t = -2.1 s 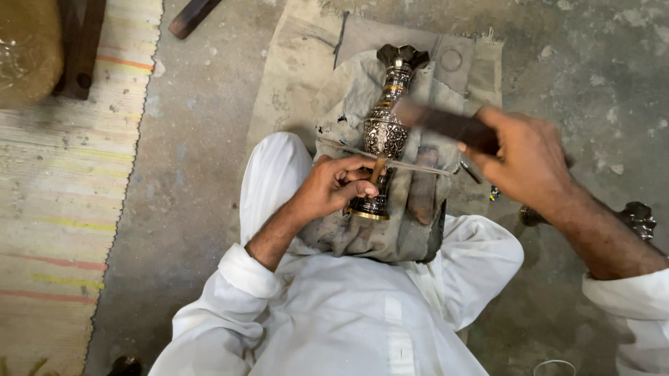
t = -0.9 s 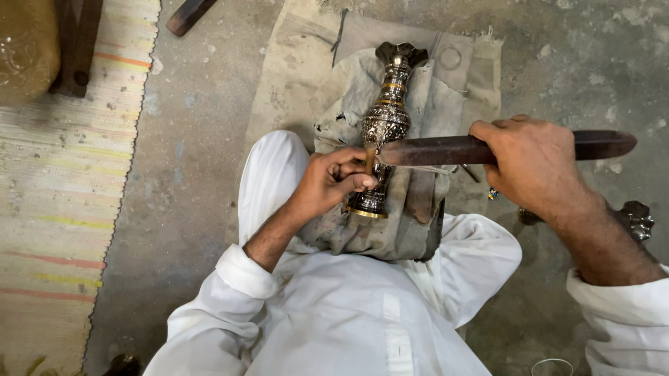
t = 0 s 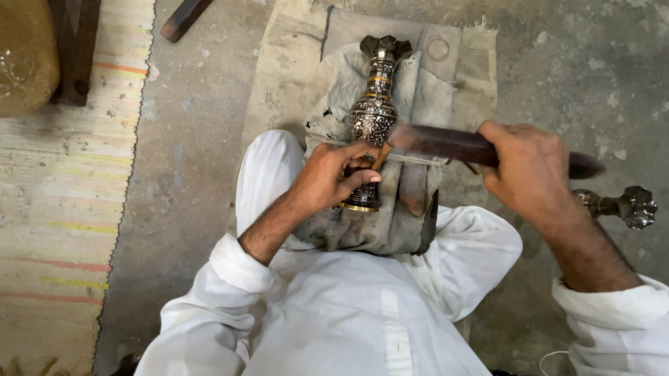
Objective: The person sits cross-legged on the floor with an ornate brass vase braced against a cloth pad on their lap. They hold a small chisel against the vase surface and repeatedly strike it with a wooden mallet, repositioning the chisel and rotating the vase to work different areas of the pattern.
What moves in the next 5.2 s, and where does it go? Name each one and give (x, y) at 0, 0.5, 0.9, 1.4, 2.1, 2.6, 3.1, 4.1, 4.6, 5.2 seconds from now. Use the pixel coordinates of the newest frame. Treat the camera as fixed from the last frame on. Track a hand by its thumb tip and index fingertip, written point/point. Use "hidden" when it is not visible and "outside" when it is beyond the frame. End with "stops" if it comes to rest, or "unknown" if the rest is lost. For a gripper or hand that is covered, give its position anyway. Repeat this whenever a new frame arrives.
dark wooden mallet stick: (491, 150) (487, 117) (491, 137) (494, 132) (378, 218) (384, 198) (390, 192) (381, 199) (397, 182) (457, 152)
small wooden-handled chisel: (379, 161) (376, 161) (370, 161) (367, 161) (313, 153) (323, 153) (341, 149) (333, 149) (353, 150) (387, 163)
left hand: (379, 176)/(380, 148) (373, 178)/(376, 149) (370, 176)/(371, 149) (365, 176)/(369, 150) (321, 165)/(317, 149) (331, 169)/(329, 151) (345, 166)/(345, 145) (336, 165)/(338, 146) (358, 170)/(358, 149) (386, 184)/(388, 159)
right hand: (478, 162)/(487, 145) (478, 146)/(499, 138) (477, 144)/(481, 130) (477, 139)/(476, 120) (379, 223)/(385, 206) (378, 210)/(395, 201) (376, 210)/(391, 198) (373, 208)/(389, 199) (380, 210)/(392, 190) (444, 185)/(447, 163)

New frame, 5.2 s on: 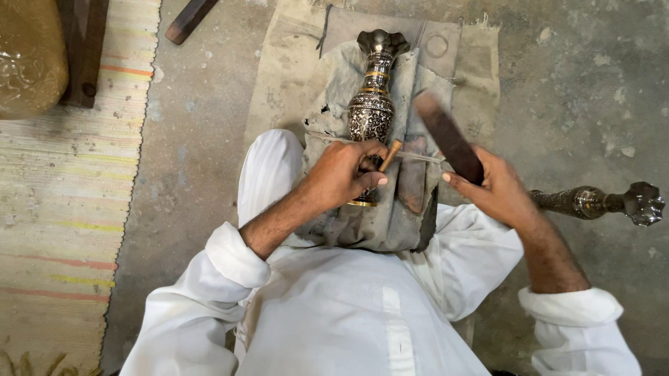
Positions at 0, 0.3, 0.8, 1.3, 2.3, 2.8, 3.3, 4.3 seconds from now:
dark wooden mallet stick: (458, 149) (480, 156) (475, 149) (474, 150) (480, 154) (484, 153) (483, 150) (477, 141)
small wooden-handled chisel: (387, 160) (388, 162) (386, 163) (385, 163) (381, 163) (378, 164) (373, 165) (366, 164)
left hand: (386, 181)/(387, 157) (384, 184)/(385, 159) (384, 185)/(383, 160) (381, 186)/(382, 160) (378, 185)/(383, 158) (374, 184)/(381, 155) (368, 184)/(375, 158) (361, 180)/(368, 156)
right hand: (445, 182)/(448, 161) (468, 172)/(474, 147) (471, 171)/(475, 148) (472, 170)/(475, 153) (474, 168)/(475, 145) (474, 165)/(473, 141) (474, 162)/(470, 139) (465, 148)/(467, 124)

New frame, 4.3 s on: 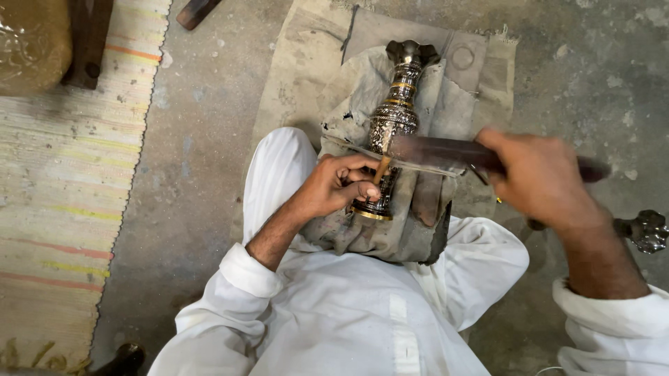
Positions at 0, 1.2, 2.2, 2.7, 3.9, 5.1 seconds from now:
small wooden-handled chisel: (380, 172) (398, 173) (395, 169) (404, 171) (406, 172) (406, 166)
left hand: (374, 187)/(383, 164) (395, 190)/(398, 165) (391, 186)/(394, 163) (401, 189)/(404, 165) (400, 188)/(405, 167) (401, 184)/(404, 159)
right hand: (483, 164)/(487, 141) (483, 177)/(494, 162) (492, 172)/(507, 152) (470, 178)/(486, 170) (482, 184)/(494, 170) (475, 177)/(494, 171)

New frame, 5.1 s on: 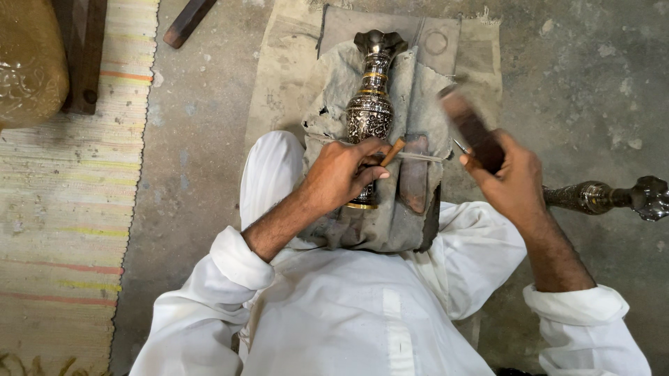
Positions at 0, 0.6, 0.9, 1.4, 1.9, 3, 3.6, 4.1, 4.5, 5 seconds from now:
dark wooden mallet stick: (479, 140) (485, 154) (487, 153) (480, 147) (490, 124) (491, 148) (419, 258) stops
small wooden-handled chisel: (390, 156) (390, 157) (389, 157) (387, 158) (386, 157) (317, 132) hidden hidden hidden (343, 246)
brass vase with floral engraving: (369, 119) (369, 119) (369, 119) (369, 119) (369, 119) (369, 119) (369, 119) (369, 119) (369, 119) (396, 131)
grey cord strap: (410, 156) (410, 156) (410, 156) (410, 156) (410, 156) (410, 156) (376, 157) (370, 156) (367, 159) (385, 211)
left hand: (387, 173)/(387, 149) (389, 173)/(387, 148) (388, 174)/(387, 149) (385, 174)/(383, 150) (380, 174)/(381, 149) (324, 149)/(319, 126) (319, 125)/(329, 118) (288, 95)/(291, 107) (316, 178)/(309, 175) (368, 236)/(350, 229)
right hand: (463, 160)/(481, 152) (479, 158)/(488, 145) (483, 163)/(488, 145) (480, 154)/(495, 138) (478, 152)/(494, 136) (488, 173)/(500, 159) (437, 214)/(444, 203) (374, 215)/(386, 189) (401, 116)/(411, 101) (421, 93)/(413, 87)

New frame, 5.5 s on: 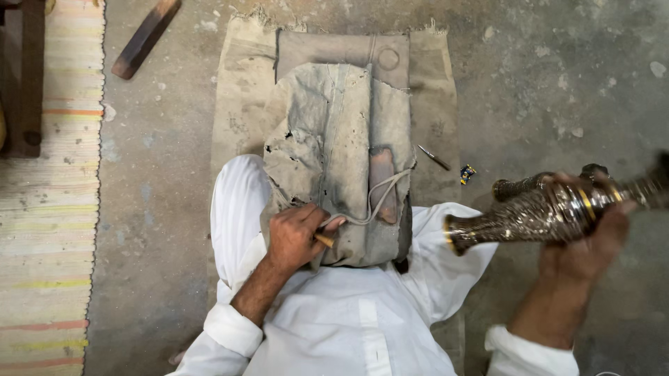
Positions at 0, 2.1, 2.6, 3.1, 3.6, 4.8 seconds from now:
small wooden-handled chisel: (323, 239) hidden hidden (305, 159) hidden (345, 134)
brass vase with floral engraving: (554, 212) hidden (562, 259) stops
brass vase with scale pattern: hidden (107, 318) (306, 168) (338, 141) (338, 141) (339, 131)
grey cord strap: (371, 216) (367, 189) stops
left hand: (342, 220)/(321, 224) (141, 318)/(109, 299) (311, 188)/(329, 172) (298, 161)/(310, 126) (261, 227)/(261, 233) (342, 138)/(341, 129)
right hand: (628, 206)/(593, 187) (488, 206)/(502, 200) (386, 241)/(405, 217) (351, 225)/(358, 218) (357, 223)/(361, 220) (358, 218)/(361, 214)

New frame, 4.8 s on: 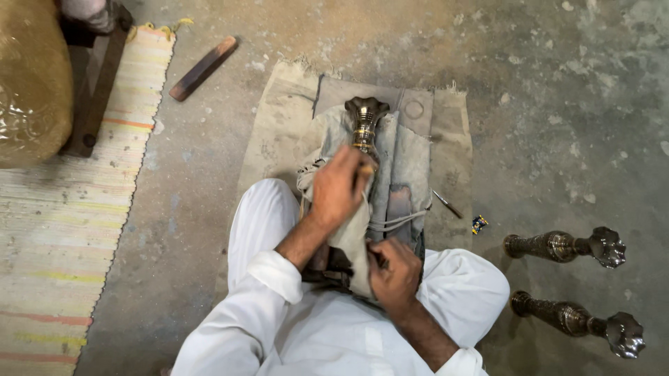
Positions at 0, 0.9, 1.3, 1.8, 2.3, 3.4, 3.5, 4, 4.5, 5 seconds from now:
small wooden-handled chisel: (367, 169) (336, 156) (343, 169) (337, 194) (249, 224) (338, 280) (346, 270) (335, 249) (340, 254) (335, 262)
brass vase with scale pattern: (362, 167) (365, 166) (362, 169) (361, 169) (360, 168) (359, 185) (359, 185) (358, 185) (360, 172) (360, 172)
grey cord strap: (389, 225) (389, 225) (389, 225) (389, 225) (389, 225) (355, 265) (358, 265) (376, 254) (369, 245) (370, 247)
worn grey cloth: (366, 204) (356, 208) (349, 207) (356, 206) (347, 207) (356, 209) stops
left hand: (364, 172)/(365, 164) (340, 157)/(334, 152) (344, 171)/(338, 162) (334, 201)/(329, 188) (256, 233)/(250, 223) (333, 279)/(340, 269) (338, 269)/(346, 258) (348, 274)/(341, 248) (332, 254)/(335, 241) (328, 263)/(332, 247)
right hand: (369, 250)/(374, 246) (375, 242)/(379, 237) (365, 247)/(369, 236) (365, 248)/(372, 243) (367, 248)/(373, 244) (369, 266)/(373, 263) (375, 273)/(378, 264) (416, 241)/(424, 243) (398, 244)/(405, 240) (407, 240)/(413, 238)

